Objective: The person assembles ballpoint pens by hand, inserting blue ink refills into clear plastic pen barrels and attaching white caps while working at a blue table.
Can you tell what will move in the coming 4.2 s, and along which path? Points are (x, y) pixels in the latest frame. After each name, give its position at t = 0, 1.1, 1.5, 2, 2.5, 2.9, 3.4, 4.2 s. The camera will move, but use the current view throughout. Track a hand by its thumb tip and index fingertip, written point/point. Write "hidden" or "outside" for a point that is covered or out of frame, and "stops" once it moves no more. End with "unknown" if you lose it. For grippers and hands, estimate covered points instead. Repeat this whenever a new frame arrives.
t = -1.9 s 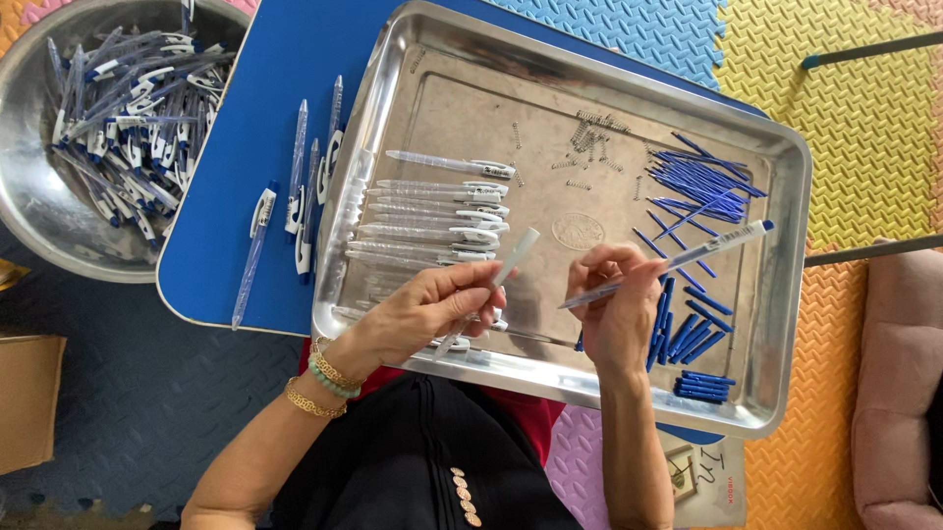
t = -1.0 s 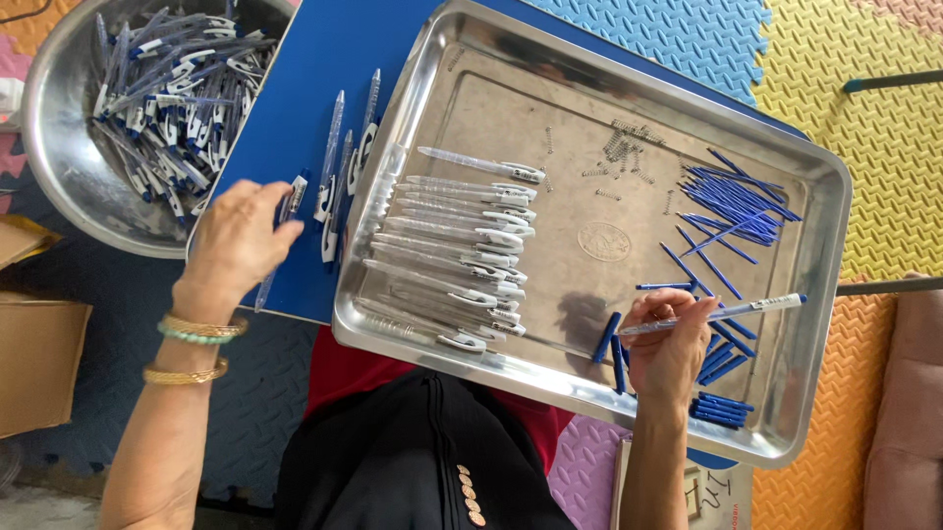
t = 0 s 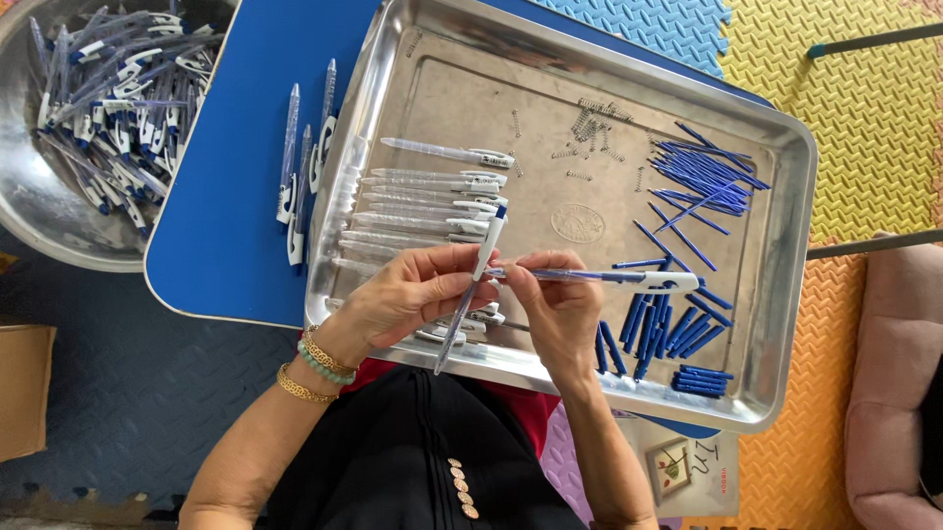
clear pen with white clip and blue button: (597, 275) (567, 386) (645, 233) (696, 162) (693, 251) (696, 239) (845, 202) (705, 203)
clear pen with white clip: (470, 289) (491, 297) (488, 308) (478, 326) (476, 324) (504, 325) (505, 238) (547, 85)
thin blue ink refill: hidden hidden hidden (561, 254) (558, 261) (596, 273) (740, 198) hidden
blue pen plunger: hidden hidden hidden (616, 215) (667, 293) hidden hidden hidden
left hand: (473, 277)/(495, 251) (499, 293)/(508, 253) (490, 305)/(515, 274) (486, 323)/(513, 286) (484, 323)/(512, 293) (517, 325)/(545, 297) (524, 237)/(548, 235) (565, 144)/(557, 130)
right hand: (510, 269)/(521, 264) (499, 295)/(512, 303) (581, 237)/(562, 217) (662, 182)/(638, 200) (682, 289)/(674, 291) (619, 255)/(600, 243) (803, 194)/(773, 198) (689, 213)/(686, 223)

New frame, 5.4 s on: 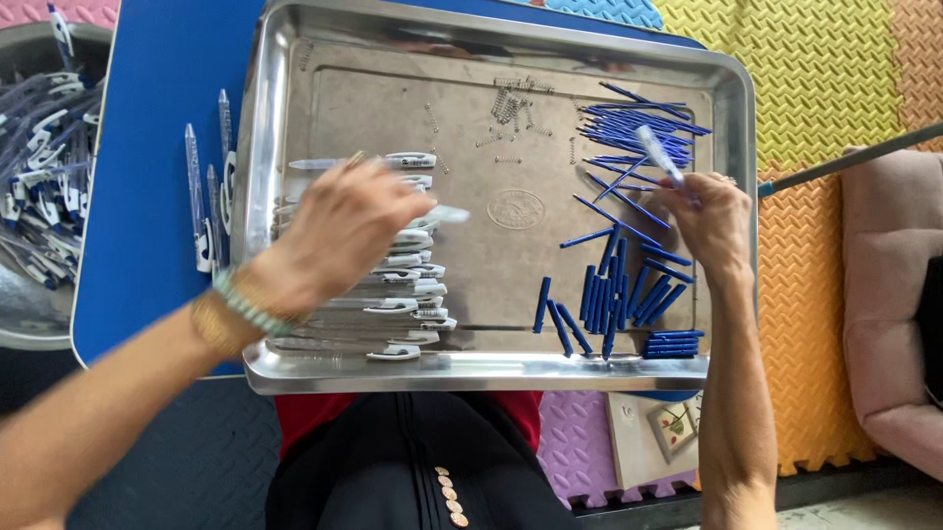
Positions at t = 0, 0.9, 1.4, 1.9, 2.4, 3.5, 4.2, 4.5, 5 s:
clear pen with white clip and blue button: (670, 171) (638, 192) (616, 190) (659, 190) (723, 190) (529, 266) (531, 333) (583, 292) (634, 161)
clear pen with white clip: (405, 221) (364, 242) hidden hidden hidden hidden hidden hidden hidden
clear pen with white clip: (196, 197) (196, 197) (196, 197) (196, 197) (170, 210) (394, 267) (437, 266) (434, 288) (446, 311)
left hand: (394, 212)/(420, 215) (582, 194)/(575, 194) (448, 143)/(452, 136) (391, 91)/(409, 94) (177, 223)/(187, 218) (390, 242)/(420, 230) (429, 264)/(450, 236) (428, 272)/(459, 254) (450, 295)/(480, 275)
right hand: (658, 192)/(664, 185) (644, 203)/(653, 195) (600, 222)/(623, 198) (696, 157)/(700, 176) (713, 195)/(664, 214) (461, 260)/(477, 252) (458, 280)/(466, 296) (524, 261)/(498, 285) (612, 172)/(588, 191)

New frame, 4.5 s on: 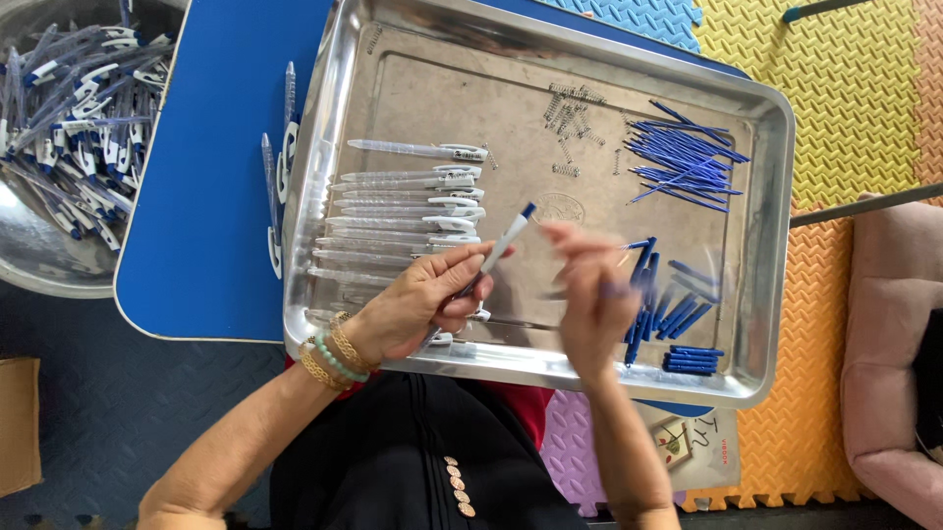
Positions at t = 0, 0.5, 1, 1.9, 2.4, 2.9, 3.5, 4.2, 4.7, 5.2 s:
clear pen with white clip and blue button: (634, 290) (689, 172) (783, 252) (707, 199) (781, 167) (616, 161) (555, 121) (652, 210) (587, 269) (564, 273)
clear pen with white clip: (480, 274) (486, 298) (486, 297) (524, 219) (528, 140) (417, 138) (409, 133) stops
clear pen with white clip: (273, 205) (273, 205) (273, 205) (273, 205) (273, 205) (273, 205) (268, 207) (214, 303) (298, 304) (434, 297)
thin blue ink refill: hidden (565, 239) (597, 249) (611, 221) (693, 192) hidden hidden hidden hidden hidden
blue pen plunger: hidden (611, 211) (702, 270) hidden hidden hidden hidden hidden hidden hidden
left hand: (477, 257)/(506, 244) (493, 282)/(521, 266) (502, 297)/(532, 275) (556, 246)/(551, 221) (556, 154)/(555, 137) (435, 142)/(439, 117) (256, 171)/(285, 143) (173, 301)/(211, 288) (309, 311)/(324, 251) (440, 284)/(468, 257)
right hand: (579, 254)/(548, 276) (665, 180)/(639, 196) (757, 252)/(731, 262) (682, 199)/(664, 202) (754, 168)/(745, 168) (598, 182)/(594, 175) (557, 140)/(560, 131) (644, 200)/(605, 219) (530, 282)/(528, 266) (490, 266)/(506, 259)

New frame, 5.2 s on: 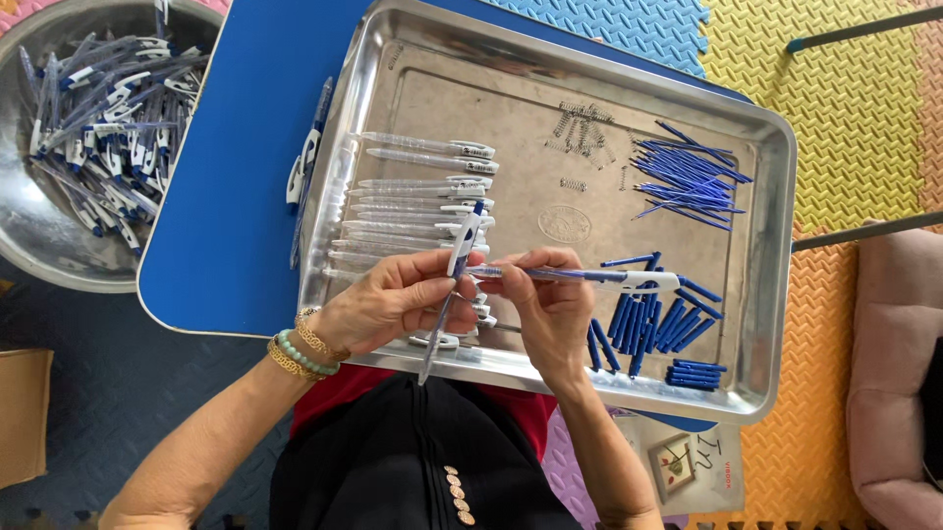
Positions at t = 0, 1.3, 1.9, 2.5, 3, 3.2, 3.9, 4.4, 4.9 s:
clear pen with white clip and blue button: (575, 275) (586, 209) (665, 239) (592, 232) (682, 220) (681, 213) (730, 205) (710, 229) (661, 290)
clear pen with white clip: (451, 291) (475, 321) (467, 333) (485, 252) (488, 170) (535, 209) (420, 160) stops
clear pen with white clip: (309, 141) (309, 141) (309, 141) (309, 141) (309, 141) (309, 141) (309, 141) (301, 140) (264, 141)
thin blue ink refill: hidden hidden hidden (551, 245) (587, 223) (604, 225) (680, 191) hidden hidden
left hand: (454, 283)/(482, 259) (483, 313)/(515, 260) (479, 322)/(514, 273) (527, 244)/(522, 244) (502, 190)/(498, 177) (542, 215)/(533, 213) (438, 188)/(445, 152) (295, 149)/(300, 126) (311, 185)/(301, 157)
right hand: (504, 267)/(519, 261) (537, 245)/(524, 244) (648, 258)/(645, 269) (558, 232)/(527, 226) (625, 229)/(613, 224) (623, 225)/(615, 222) (712, 200)/(708, 182) (675, 222)/(663, 213) (592, 276)/(573, 262)

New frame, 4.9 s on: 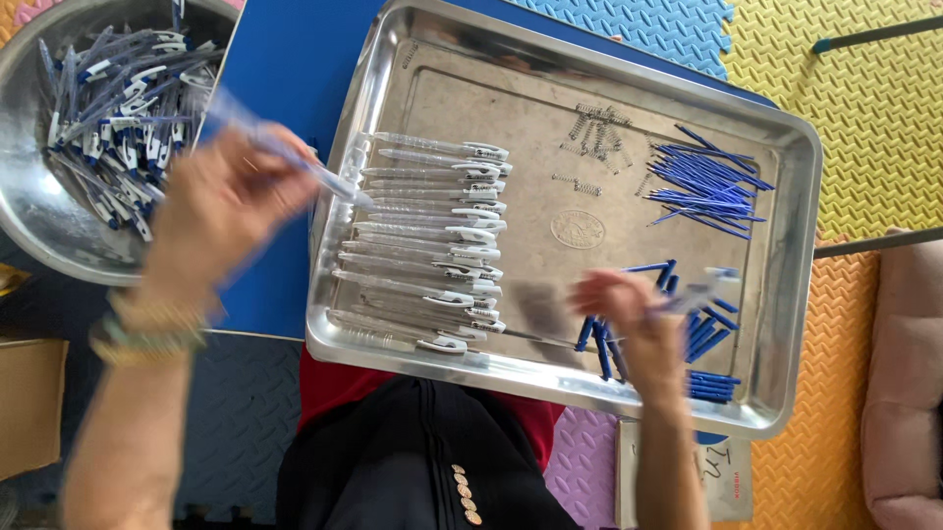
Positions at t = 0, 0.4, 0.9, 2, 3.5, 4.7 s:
clear pen with white clip and blue button: (678, 305) (610, 274) (687, 351) (626, 378) (709, 316) (700, 223)
clear pen with white clip: (280, 147) (465, 349) (498, 358) (500, 352) (484, 370) (516, 148)
thin blue ink refill: hidden hidden hidden hidden (572, 313) (693, 251)
left hand: (325, 192)/(316, 163) (479, 342)/(492, 340) (506, 360)/(523, 327) (510, 353)/(522, 313) (501, 370)/(523, 337) (547, 210)/(543, 168)
right hand: (606, 288)/(588, 273) (564, 271)/(536, 263) (679, 338)/(580, 314) (528, 338)/(544, 338) (665, 315)/(660, 306) (683, 248)/(687, 232)

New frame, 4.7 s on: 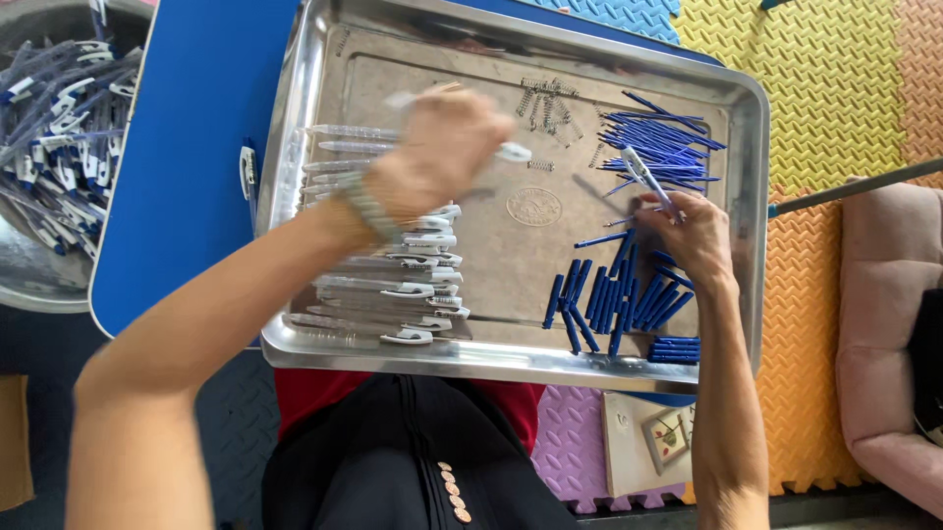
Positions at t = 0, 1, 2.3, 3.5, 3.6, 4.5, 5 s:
clear pen with white clip and blue button: (654, 188) (638, 200) (627, 252) (556, 303) (546, 346) (641, 182) (698, 240)
clear pen with white clip: (457, 128) (372, 196) stops
clear pen with white clip: (249, 191) (249, 191) (205, 197) (448, 285) (452, 282) (471, 315) (459, 321)
thin blue ink refill: (648, 216) (634, 217) (636, 197) stops
blue pen plunger: hidden hidden hidden hidden hidden (569, 226) (663, 264)
left hand: (497, 189)/(487, 147) (590, 208)/(594, 215) (204, 202)/(209, 173) (441, 272)/(464, 249) (447, 270)/(467, 244) (476, 299)/(503, 280) (467, 303)/(494, 287)
right hand: (640, 215)/(643, 198) (633, 221)/(641, 209) (588, 270)/(575, 271) (469, 274)/(485, 272) (469, 285)/(469, 292) (610, 184)/(589, 213) (668, 246)/(658, 278)

